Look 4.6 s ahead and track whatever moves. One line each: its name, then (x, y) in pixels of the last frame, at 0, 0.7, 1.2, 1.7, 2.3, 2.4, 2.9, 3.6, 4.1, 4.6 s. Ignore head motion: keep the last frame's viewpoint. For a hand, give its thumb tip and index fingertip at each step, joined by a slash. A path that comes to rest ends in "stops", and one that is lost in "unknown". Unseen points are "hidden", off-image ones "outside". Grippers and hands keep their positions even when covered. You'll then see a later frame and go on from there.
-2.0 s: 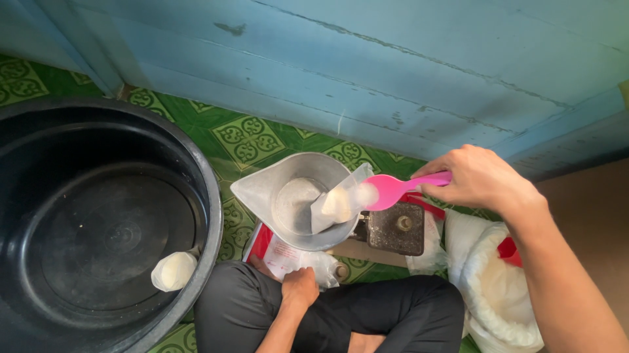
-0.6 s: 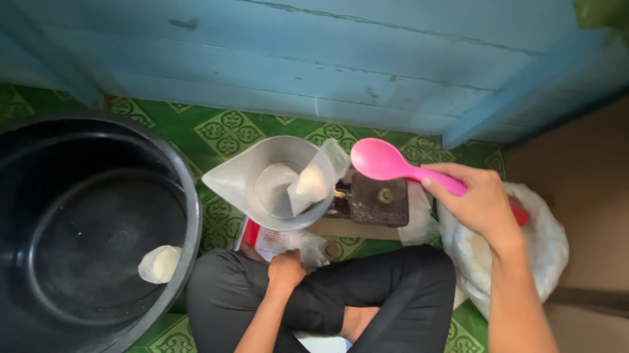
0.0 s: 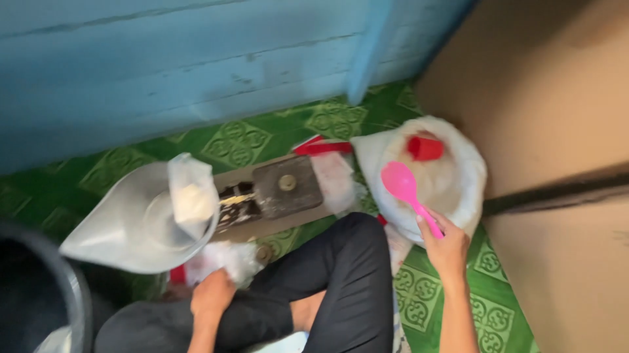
pink plastic spoon: (413, 201) (431, 209) (422, 199) (426, 199) (415, 204) (414, 205) (418, 204) (426, 199) (435, 187) (338, 170)
left hand: (232, 304)/(229, 302) (273, 309)/(249, 294) (282, 306)/(255, 287) (285, 304)/(258, 285) (285, 303)/(257, 284) (285, 303)/(257, 284) (285, 303)/(258, 284) (285, 302)/(259, 284) (290, 303)/(262, 282) (293, 306)/(270, 285)
right hand: (426, 227)/(430, 215) (426, 231)/(432, 216) (420, 216)/(420, 203) (423, 226)/(429, 209) (420, 227)/(412, 218) (420, 227)/(412, 219) (423, 224)/(418, 217) (429, 223)/(431, 212) (447, 209)/(452, 197) (368, 181)/(367, 163)

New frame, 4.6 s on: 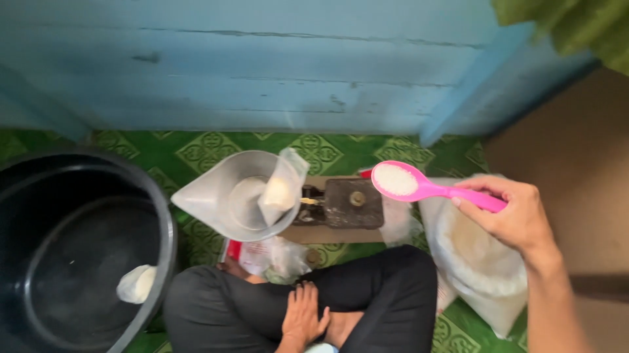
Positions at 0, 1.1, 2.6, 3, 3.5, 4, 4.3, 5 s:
pink plastic spoon: (432, 189) (300, 153) (274, 167) (275, 167) (279, 164) (273, 168) (272, 166) (322, 157)
right hand: (461, 205)/(463, 190) (323, 149)/(320, 141) (296, 162)/(290, 150) (294, 164)/(290, 149) (300, 160)/(294, 145) (288, 167)/(284, 153) (286, 168)/(286, 154) (344, 168)/(347, 152)

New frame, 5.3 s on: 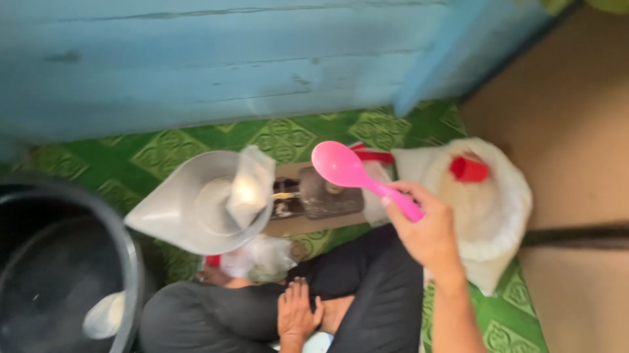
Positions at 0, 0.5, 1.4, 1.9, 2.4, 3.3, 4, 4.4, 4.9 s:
pink plastic spoon: (367, 181) (468, 217) (465, 213) (457, 225) stops
small clear plastic bag of sugar: (250, 187) (250, 187) (250, 187) (250, 187) (250, 187) (258, 194) (236, 208) (228, 211) (251, 203)
left hand: (317, 299)/(301, 278) (318, 303)/(301, 279) (317, 303)/(301, 281) (314, 301)/(301, 282) (276, 268)/(279, 267) (249, 181)/(235, 176) (209, 206)/(208, 197) (196, 212)/(196, 201) (224, 202)/(225, 190)
right hand: (390, 205)/(391, 189) (474, 243)/(483, 235) (456, 224)/(456, 224) (447, 237)/(466, 219) (317, 229)/(312, 224) (262, 178)/(267, 171) (248, 197)/(249, 196) (236, 198)/(239, 197) (268, 194)/(271, 189)

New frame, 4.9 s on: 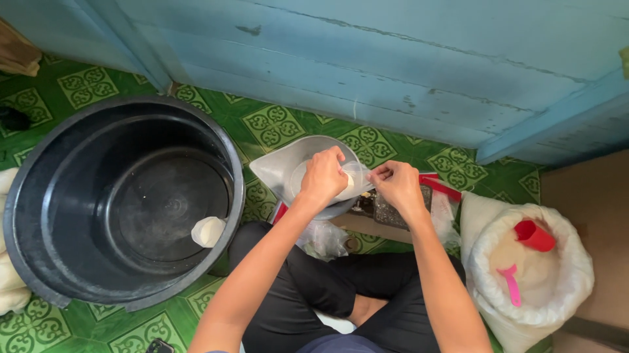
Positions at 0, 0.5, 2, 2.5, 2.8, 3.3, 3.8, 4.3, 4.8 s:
left hand: (337, 172)/(340, 163) (349, 177)/(345, 164) (351, 192)/(350, 190) (348, 191)/(348, 189) (350, 191)/(348, 189) (350, 191)/(348, 190) (345, 187)/(347, 185) (345, 189)/(348, 187) (331, 196)/(336, 153)
right hand: (374, 179)/(376, 177) (362, 180)/(365, 163) (362, 202)/(360, 188) (367, 199)/(361, 183) (352, 202)/(356, 186) (353, 194)/(357, 189) (365, 183)/(368, 185) (356, 179)/(360, 178) (351, 171)/(357, 181)

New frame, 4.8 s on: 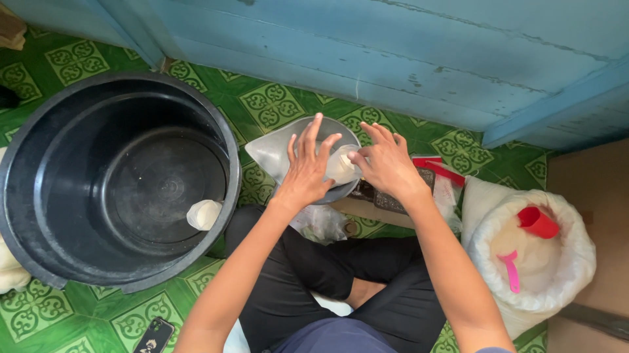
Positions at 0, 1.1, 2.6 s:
left hand: (331, 181)/(337, 136) (334, 174)/(326, 126) (328, 175)/(320, 141)

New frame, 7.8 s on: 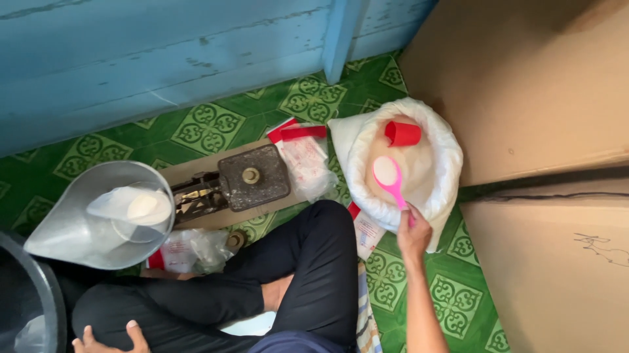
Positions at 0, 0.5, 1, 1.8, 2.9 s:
pink plastic spoon: (395, 190) (355, 189) (208, 200) (144, 181) (146, 182)
right hand: (405, 213)/(407, 202) (378, 206)/(381, 193) (235, 208)/(228, 186) (163, 178)/(158, 165) (164, 179)/(160, 165)

